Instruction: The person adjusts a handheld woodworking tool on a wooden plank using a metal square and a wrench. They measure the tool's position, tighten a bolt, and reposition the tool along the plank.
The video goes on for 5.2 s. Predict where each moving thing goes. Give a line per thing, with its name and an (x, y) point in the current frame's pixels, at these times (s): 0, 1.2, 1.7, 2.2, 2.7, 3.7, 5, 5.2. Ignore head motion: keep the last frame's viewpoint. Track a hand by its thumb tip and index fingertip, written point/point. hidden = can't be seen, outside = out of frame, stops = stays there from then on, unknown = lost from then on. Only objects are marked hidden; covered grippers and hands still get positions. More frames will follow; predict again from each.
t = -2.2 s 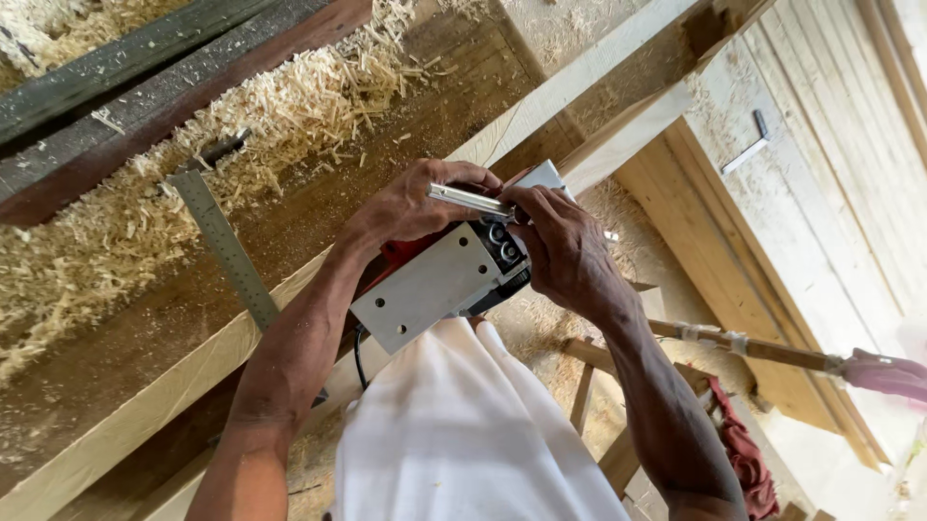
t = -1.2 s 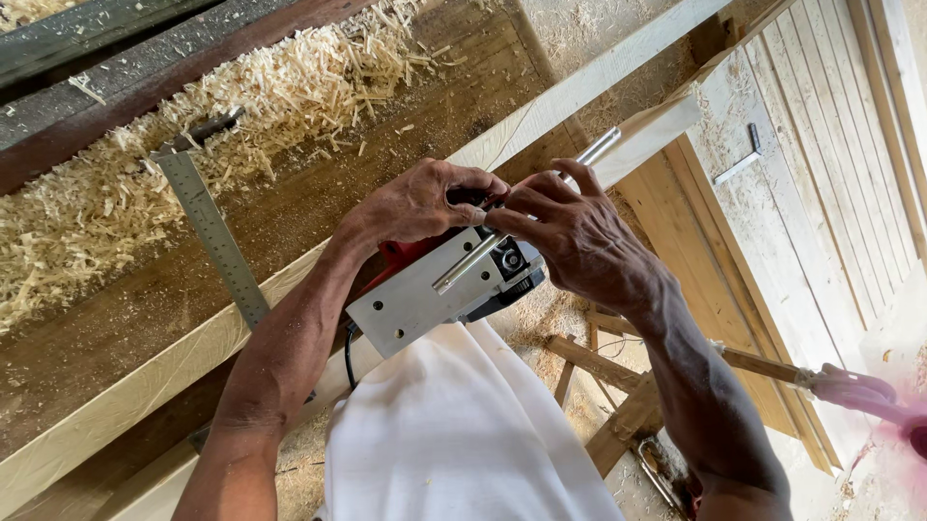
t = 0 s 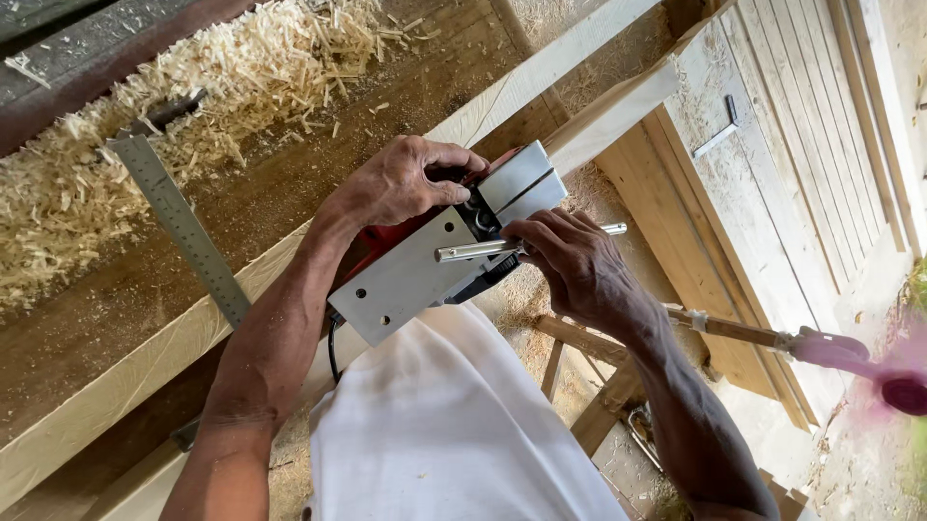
left hand: (463, 199)/(479, 167) (462, 195)/(477, 168) (480, 224)/(491, 210) (468, 241)/(482, 229) (488, 208)/(492, 183) (476, 202)/(478, 183) (489, 198)/(487, 185) (485, 195)/(486, 184)
right hand: (521, 254)/(508, 237) (518, 247)/(501, 228) (515, 247)/(518, 236) (554, 276)/(538, 267) (550, 284)/(541, 267) (550, 296)/(544, 315) (537, 298)/(529, 308) (521, 274)/(524, 236)

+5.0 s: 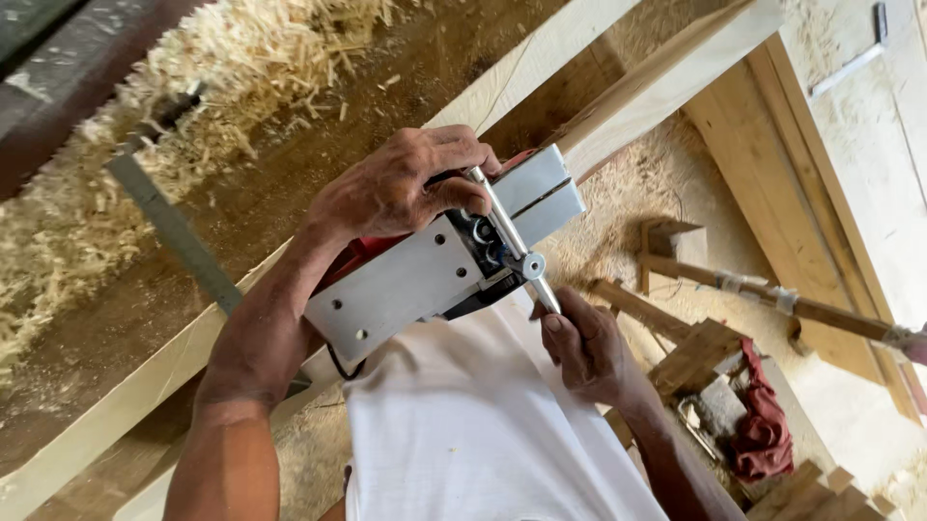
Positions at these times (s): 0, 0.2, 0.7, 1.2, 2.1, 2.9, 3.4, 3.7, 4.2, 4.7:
red electric hand planer with metal sole: (446, 256) (444, 257) (448, 248) (449, 249) (445, 256) (439, 258) (443, 259) (439, 260) (436, 255) (427, 230)
chrome T-handle socket wrench: (532, 265) (533, 259) (512, 213) (501, 208) (499, 218) (499, 216) (500, 215) (497, 214) (506, 211) (488, 230)
left hand: (480, 208)/(491, 181) (474, 205)/(489, 180) (466, 206)/(480, 173) (471, 205)/(483, 162) (422, 193)/(429, 170) (416, 197)/(459, 183) (420, 189)/(428, 206) (420, 192)/(442, 180) (465, 196)/(472, 201) (435, 151)/(454, 147)
right hand: (548, 312)/(542, 319) (526, 289)/(532, 243) (503, 225)/(497, 209) (491, 222)/(467, 202) (474, 226)/(500, 220) (539, 240)/(541, 245) (529, 244)/(529, 245) (540, 248)/(539, 259) (562, 249)/(546, 261) (543, 275)/(547, 285)

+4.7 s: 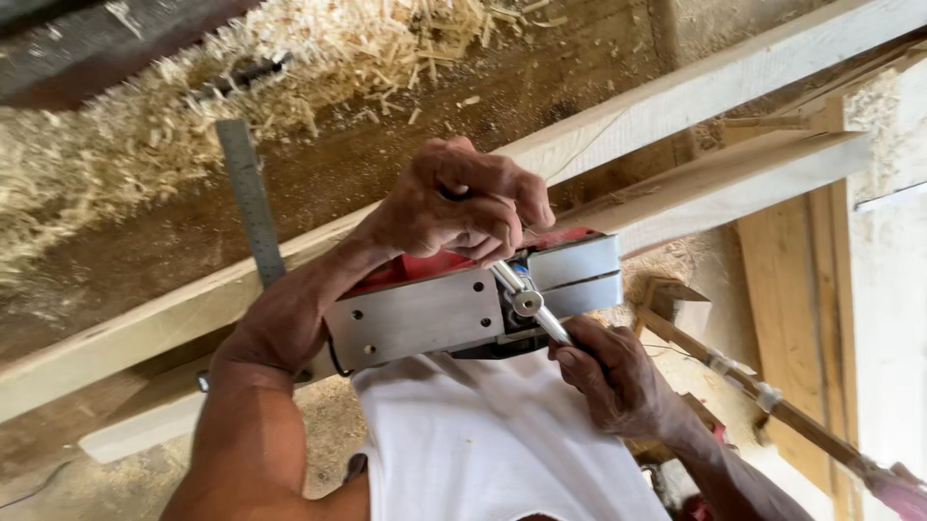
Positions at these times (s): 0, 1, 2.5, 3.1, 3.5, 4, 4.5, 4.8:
red electric hand planer with metal sole: (475, 300) (464, 311) (466, 305) (470, 311) (479, 290) (479, 297) (471, 309) (467, 320)
chrome T-handle socket wrench: (527, 301) (536, 293) (519, 273) (535, 284) (538, 305) (555, 306) (549, 326) (539, 324)
left hand: (507, 228)/(525, 226) (490, 260)/(512, 234) (480, 252)/(462, 246) (498, 264)/(492, 243) (500, 258)/(496, 227) (501, 263)/(506, 234) (506, 273)/(510, 240) (492, 296)/(512, 260)
right hand: (563, 351)/(563, 358) (521, 301)/(526, 276) (551, 317)/(548, 289) (553, 320)/(555, 276) (519, 305)/(526, 281) (540, 303)/(541, 292) (521, 331)/(523, 311) (513, 323)/(523, 308)

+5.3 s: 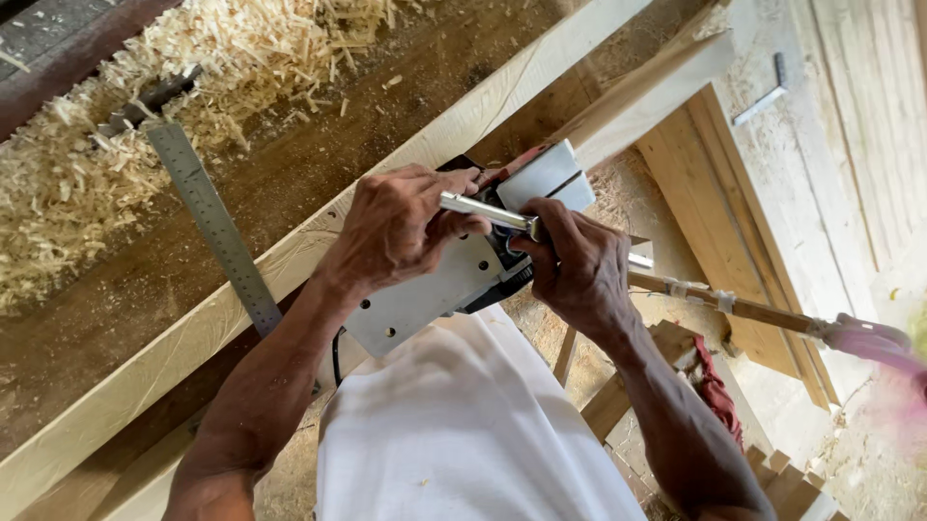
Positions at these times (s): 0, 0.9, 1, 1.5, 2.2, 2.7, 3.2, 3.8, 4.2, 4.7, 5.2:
red electric hand planer with metal sole: (465, 250) (454, 244) (459, 247) (453, 252) (460, 252) (464, 249) (464, 254) (445, 235) (449, 243) (454, 241) (448, 258)
chrome T-handle socket wrench: (535, 227) (529, 218) (534, 222) (556, 250) (543, 253) (536, 257) (530, 264) (531, 213) (512, 206) stops
left hand: (481, 223)/(471, 180) (487, 204)/(460, 199) (487, 227)/(479, 181) (483, 205)/(469, 176) (478, 251)/(478, 187) (480, 288)/(459, 224) (477, 285)/(464, 203) (445, 187)/(457, 179) (477, 201)/(469, 183) (475, 200)/(472, 185) (450, 273)/(444, 216)
right hand: (512, 230)/(527, 212) (511, 223)/(521, 212) (527, 222)/(531, 208) (535, 261)/(540, 245) (515, 266)/(522, 239) (515, 274)/(531, 245) (506, 274)/(535, 258) (514, 222)/(518, 208) (490, 222)/(494, 196) (505, 218)/(493, 192) (493, 228)/(499, 194)

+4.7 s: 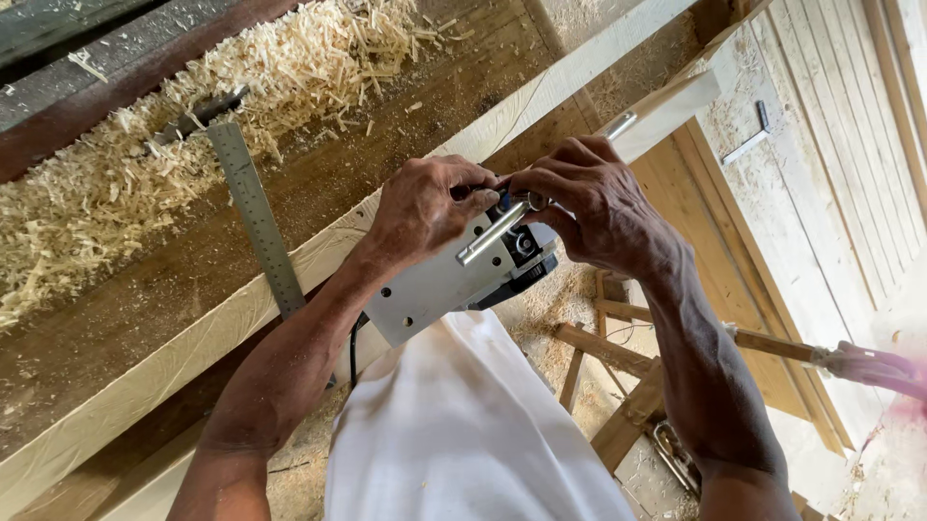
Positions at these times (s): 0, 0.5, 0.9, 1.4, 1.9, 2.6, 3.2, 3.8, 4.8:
red electric hand planer with metal sole: (469, 247) (465, 260) (464, 259) (461, 270) (451, 256) (413, 243) (422, 253) stops
chrome T-handle socket wrench: (535, 200) (532, 205) (525, 216) (525, 223) (507, 205) (622, 242) (666, 256) (736, 156) (770, 91)
left hand: (493, 202)/(489, 190) (471, 264)/(463, 216) (470, 253)/(459, 219) (472, 255)/(451, 223) (460, 256)/(453, 202) (381, 338)/(333, 253) (671, 208)/(654, 180) (694, 109)/(696, 82) (714, 0)/outside
right hand: (522, 213)/(512, 190) (511, 224)/(517, 193) (504, 230)/(527, 208) (494, 234)/(523, 212) (491, 225)/(517, 209) (790, 217)/(750, 218) (671, 235)/(658, 247) (742, 124)/(732, 125) (753, 67)/(748, 73)

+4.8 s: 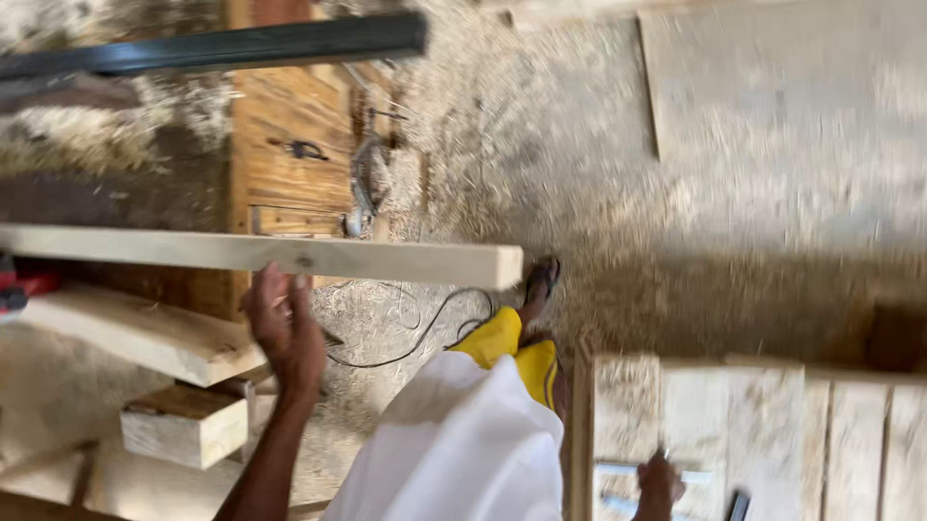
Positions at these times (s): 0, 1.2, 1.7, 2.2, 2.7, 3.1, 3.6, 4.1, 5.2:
chrome T-handle socket wrench: (655, 473) hidden hidden hidden hidden hidden hidden hidden (542, 470)
small white electrical plug with cord: hidden hidden hidden hidden (355, 31) (337, 21) (331, 10) hidden hidden
left hand: (301, 283)/(278, 262) (424, 67)/(386, 76) (351, 45)/(319, 85) outside (251, 9)/(232, 24) outside/(233, 11) outside/(236, 7) outside (345, 269)/(320, 292)
right hand: (660, 423)/(659, 425) outside/(475, 11) outside outside/(329, 2) (334, 23)/(336, 28) (320, 12)/(328, 28) (311, 5)/(323, 19) outside (509, 104)/(516, 106)

